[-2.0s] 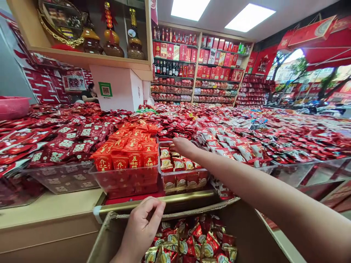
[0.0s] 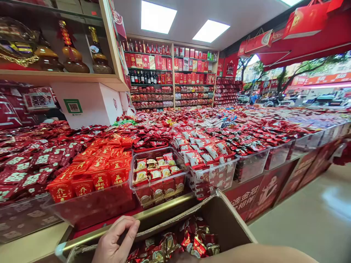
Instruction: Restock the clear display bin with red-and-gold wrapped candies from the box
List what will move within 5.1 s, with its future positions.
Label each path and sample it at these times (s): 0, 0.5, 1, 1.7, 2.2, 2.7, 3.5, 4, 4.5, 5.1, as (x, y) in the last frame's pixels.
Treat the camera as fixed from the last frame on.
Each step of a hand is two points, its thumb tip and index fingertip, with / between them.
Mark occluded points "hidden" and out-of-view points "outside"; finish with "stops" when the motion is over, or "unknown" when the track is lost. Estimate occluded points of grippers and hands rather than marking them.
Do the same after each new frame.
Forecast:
left hand: (139, 228)/(138, 234) (139, 228)/(139, 236) (132, 225)/(138, 224) (149, 228)/(153, 231) unknown

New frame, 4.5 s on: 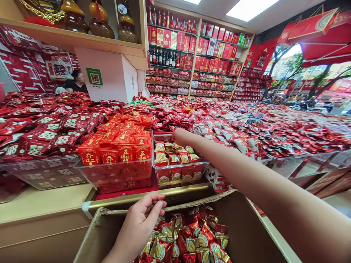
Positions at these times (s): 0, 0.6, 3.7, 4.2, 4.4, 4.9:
right hand: (177, 144)/(175, 143) (172, 150)/(170, 148) (182, 144)/(183, 141) unknown

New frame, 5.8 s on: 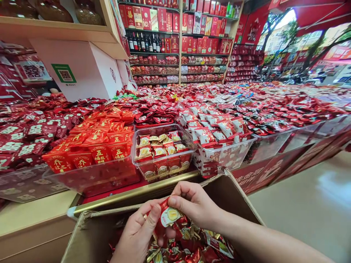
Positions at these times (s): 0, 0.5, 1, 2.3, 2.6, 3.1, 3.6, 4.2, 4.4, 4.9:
red-and-gold wrapped candy: (168, 214) (167, 212) (161, 210) hidden hidden hidden hidden hidden hidden hidden
red-and-gold wrapped candy: hidden hidden hidden hidden hidden hidden hidden (158, 211) (162, 205) (162, 207)
left hand: (164, 204)/(170, 201) (158, 203)/(161, 204) (157, 204)/(151, 187) (144, 199)/(146, 193) (146, 201)/(147, 195) (153, 204)/(155, 199) (154, 205)/(156, 198) (162, 218)/(163, 201) (162, 209)/(161, 201) (161, 209)/(161, 200)
right hand: (170, 201)/(176, 206) (173, 201)/(178, 205) (176, 219)/(169, 215) (175, 144)/(175, 145) (163, 179)/(166, 180) (177, 245)/(171, 232) (176, 243)/(179, 238) (168, 203)/(170, 209) (170, 195)/(175, 204) (169, 197)/(172, 206)

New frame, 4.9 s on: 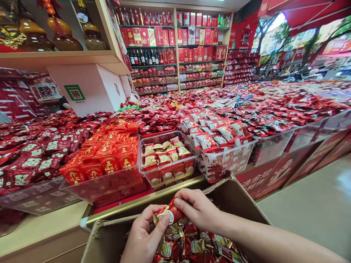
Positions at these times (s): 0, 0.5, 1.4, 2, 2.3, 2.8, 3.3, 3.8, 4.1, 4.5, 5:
red-and-gold wrapped candy: (170, 213) (170, 218) (167, 209) (163, 154) hidden hidden hidden hidden hidden hidden hidden
left hand: (168, 216)/(168, 207) (166, 212)/(172, 206) (161, 208)/(165, 197) (153, 209)/(156, 205) (153, 211)/(157, 207) stops
right hand: (176, 203)/(179, 212) (174, 201)/(179, 212) (167, 238)/(163, 217) (169, 159)/(168, 159) (164, 155)/(163, 153) (165, 162)/(163, 160) (163, 161)/(159, 159) (161, 159)/(157, 156) (158, 161)/(156, 157) (157, 157)/(156, 156) (177, 261)/outside

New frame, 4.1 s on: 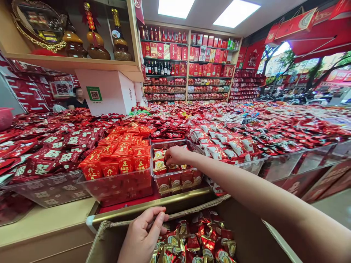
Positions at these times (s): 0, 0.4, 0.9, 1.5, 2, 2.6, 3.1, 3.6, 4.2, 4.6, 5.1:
red-and-gold wrapped candy: hidden hidden hidden hidden (180, 221) (179, 207) (183, 212) (177, 196) (174, 199) (171, 201) (169, 203)
left hand: (165, 215)/(166, 210) (165, 216)/(166, 211) (165, 215)/(167, 211) (165, 215)/(166, 208) (188, 229)/(186, 207) (181, 217)/(167, 193) (187, 223)/(184, 208) (174, 218)/(181, 212) (171, 215)/(168, 207) (171, 215)/(169, 209) (172, 215)/(171, 204)
right hand: (168, 165)/(166, 162) (168, 161)/(166, 160) outside outside (184, 205)/(189, 208) (189, 207)/(189, 208) (192, 203)/(192, 207) (190, 202)/(188, 204) (187, 201)/(190, 206) (179, 208)/(178, 209) (178, 192)/(179, 197)

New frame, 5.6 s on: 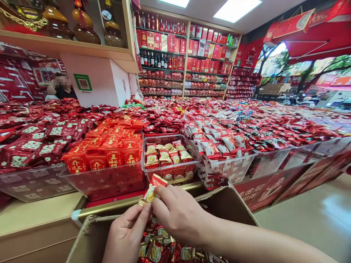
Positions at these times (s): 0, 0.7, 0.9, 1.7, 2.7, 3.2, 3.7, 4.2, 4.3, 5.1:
left hand: (156, 211)/(156, 202) (151, 211)/(155, 207) (150, 212)/(154, 209) (152, 211)/(154, 206) (153, 213)/(155, 212) (154, 212)/(156, 209) (157, 208)/(158, 205) (175, 219)/(177, 205) (182, 221)/(183, 213) (183, 219)/(174, 200)
right hand: (156, 213)/(158, 213) (176, 150)/(175, 154) (179, 153)/(178, 155) (173, 158)/(171, 159) (166, 153)/(162, 151) unknown

